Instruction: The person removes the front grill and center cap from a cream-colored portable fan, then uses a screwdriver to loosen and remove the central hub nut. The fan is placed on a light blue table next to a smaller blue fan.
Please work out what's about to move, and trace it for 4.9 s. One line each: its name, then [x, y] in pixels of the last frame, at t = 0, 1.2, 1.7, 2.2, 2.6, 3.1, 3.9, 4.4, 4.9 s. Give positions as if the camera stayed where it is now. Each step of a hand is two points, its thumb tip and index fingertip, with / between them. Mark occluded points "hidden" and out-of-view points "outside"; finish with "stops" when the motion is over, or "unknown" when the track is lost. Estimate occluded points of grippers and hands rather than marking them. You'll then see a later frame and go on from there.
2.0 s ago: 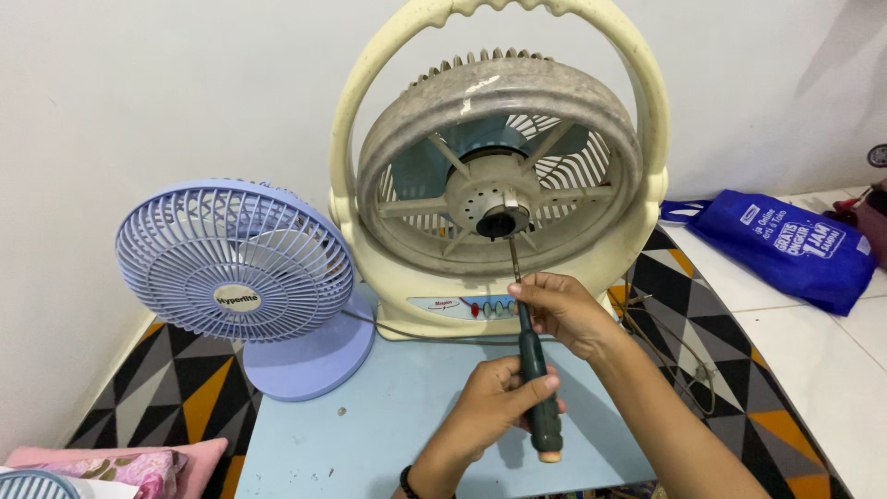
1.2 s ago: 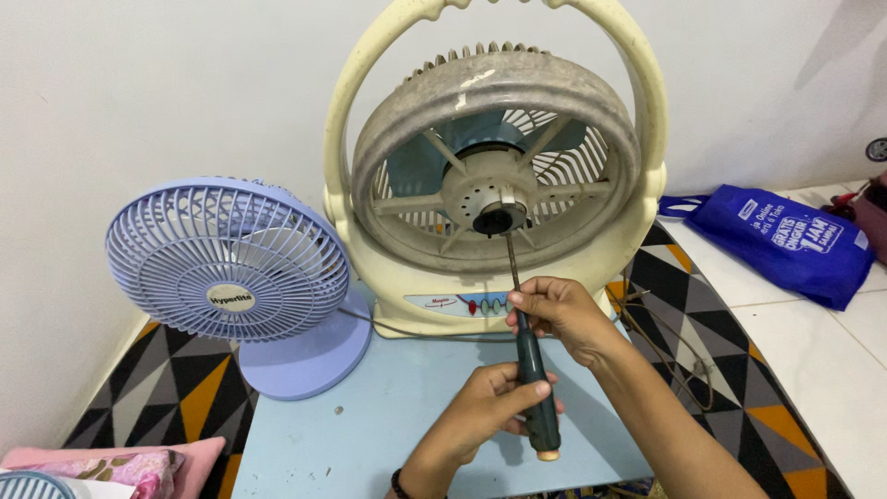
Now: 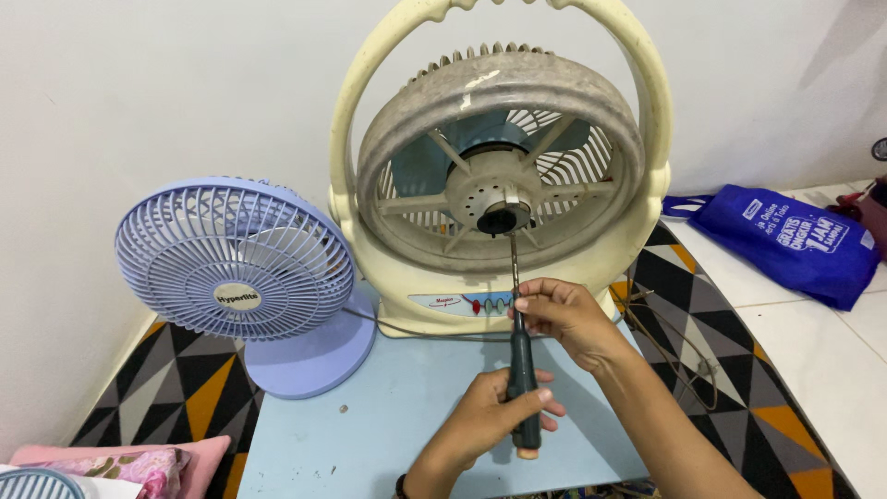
dark green screwdriver with orange end: [521, 347] [539, 347] [548, 348] [546, 346] [543, 345] stops
left hand: [546, 391]/[551, 381] [560, 401]/[565, 396] [563, 396]/[570, 395] [563, 396]/[569, 394] [562, 395]/[565, 401] [564, 392]/[571, 392] [567, 404]/[572, 397] [558, 398]/[563, 395] [557, 386]/[571, 391]
right hand: [522, 301]/[517, 295] [526, 301]/[526, 301] [538, 290]/[525, 297] [544, 306]/[532, 298] [536, 302]/[527, 294] [543, 303]/[529, 298] [535, 305]/[523, 306] [535, 309]/[520, 307] [532, 303]/[527, 311]

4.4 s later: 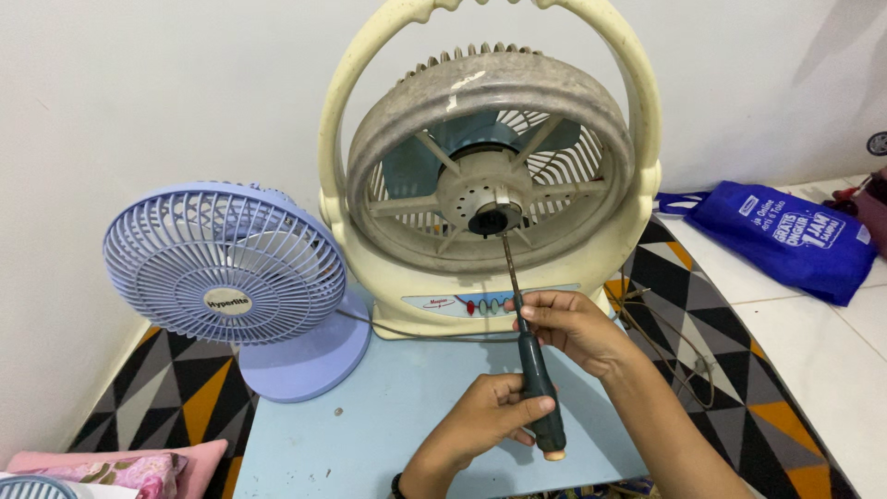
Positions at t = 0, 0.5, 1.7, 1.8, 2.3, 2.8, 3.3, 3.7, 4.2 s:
right hand: [526, 310]/[512, 307] [523, 303]/[519, 311] [535, 285]/[521, 293] [538, 293]/[521, 294] [521, 301]/[515, 298] [505, 309]/[510, 304] [517, 302]/[505, 298] [511, 301]/[510, 299] [521, 300]/[502, 298]

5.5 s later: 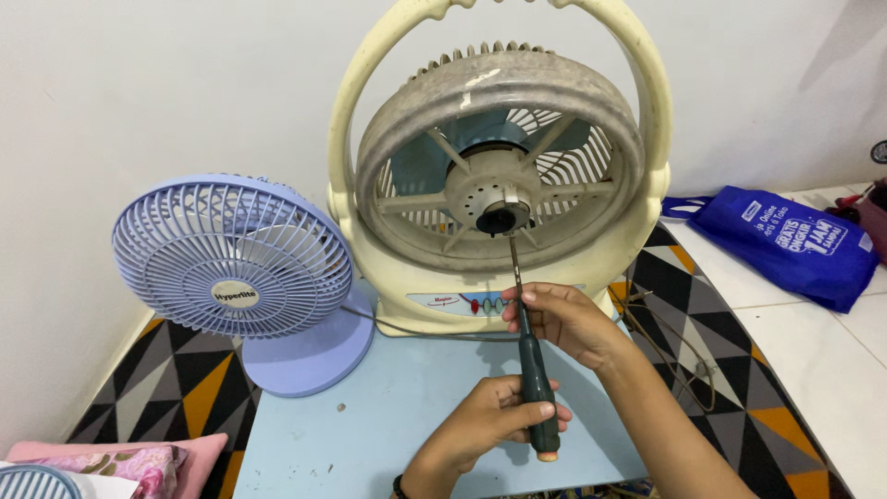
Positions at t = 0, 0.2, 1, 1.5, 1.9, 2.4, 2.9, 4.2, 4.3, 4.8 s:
dark green screwdriver with orange end: [529, 348] [529, 348] [545, 333] [539, 313] [537, 311] [541, 313] stops
small metal screw: hidden hidden hidden [517, 229] [520, 222] [518, 225] [518, 228] [514, 228] [512, 229] [503, 253]
left hand: [549, 405]/[556, 389] [548, 403]/[556, 390] [506, 346]/[506, 326] [517, 256]/[510, 245] [526, 234]/[520, 224] [520, 232]/[514, 232] [525, 233]/[512, 228] [519, 230]/[508, 237] [517, 230]/[509, 237] [503, 258]/[501, 262]
right hand: [527, 294]/[506, 298] [524, 300]/[505, 301] [548, 287]/[543, 288] [551, 274]/[544, 273] [548, 279]/[542, 275] [551, 282]/[546, 277] stops

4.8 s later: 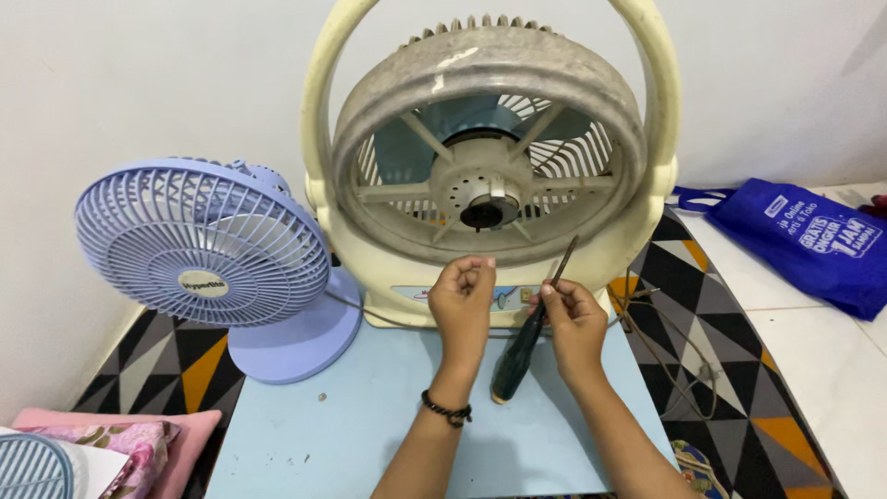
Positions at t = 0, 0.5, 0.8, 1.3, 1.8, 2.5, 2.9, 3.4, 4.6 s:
dark green screwdriver with orange end: [534, 323] [534, 329] [531, 329] [535, 328] [574, 339] [549, 324] [550, 326] [550, 325] [518, 337]
small metal screw: [489, 258] [362, 318] [364, 326] [367, 342] [370, 361] stops
left hand: [491, 263]/[489, 267] [378, 338]/[374, 336] [370, 349]/[370, 348] [371, 347]/[371, 343] [458, 254]/[453, 236] [494, 221]/[491, 199] [497, 218]/[494, 199] [498, 216]/[493, 196] [490, 224]/[487, 211]
right hand: [547, 288]/[541, 284] [547, 291]/[545, 288] [545, 291]/[541, 288] [549, 291]/[545, 288] [562, 280]/[545, 285] [532, 271]/[515, 279] [532, 268]/[516, 279] [530, 268]/[516, 277] [511, 265]/[499, 277]

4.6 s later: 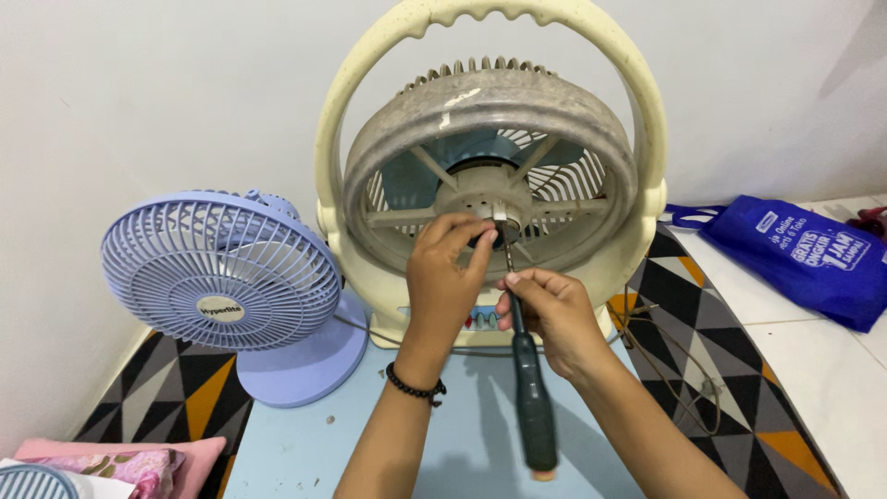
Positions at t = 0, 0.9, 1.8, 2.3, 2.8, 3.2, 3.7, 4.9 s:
left hand: [493, 237]/[490, 225] [511, 247]/[516, 262] [517, 246]/[514, 257] [515, 251]/[517, 260] [512, 250]/[515, 253] [516, 254]/[512, 254] [510, 250]/[518, 252] [511, 253]/[518, 261]
right hand: [514, 276]/[503, 288] [511, 275]/[502, 288] [526, 302]/[515, 318] [513, 310]/[510, 321] [516, 308]/[514, 321] [514, 311]/[516, 317] [520, 313]/[507, 321] [515, 313]/[519, 322]

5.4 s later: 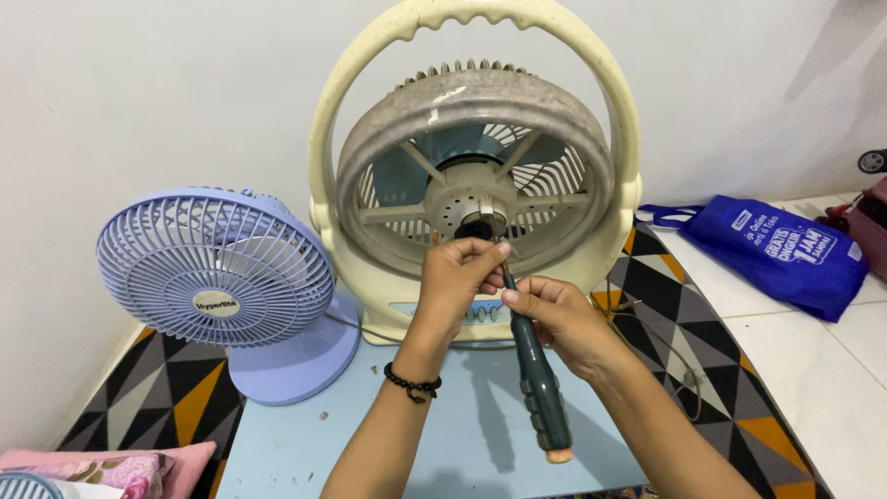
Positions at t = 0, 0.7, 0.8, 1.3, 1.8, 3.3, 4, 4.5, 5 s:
left hand: [504, 246]/[503, 257] [497, 244]/[512, 248] [496, 245]/[512, 249] [498, 248]/[503, 255] [496, 245]/[512, 247] [507, 242]/[509, 247] [500, 245]/[511, 241] [494, 236]/[511, 241] [511, 246]/[510, 252]
right hand: [509, 292]/[519, 307] [512, 297]/[511, 304] [508, 300]/[510, 302] [514, 300]/[495, 311] [506, 300]/[507, 311] [514, 297]/[502, 295] [517, 299]/[499, 305] [512, 297]/[501, 304] [523, 286]/[522, 298]

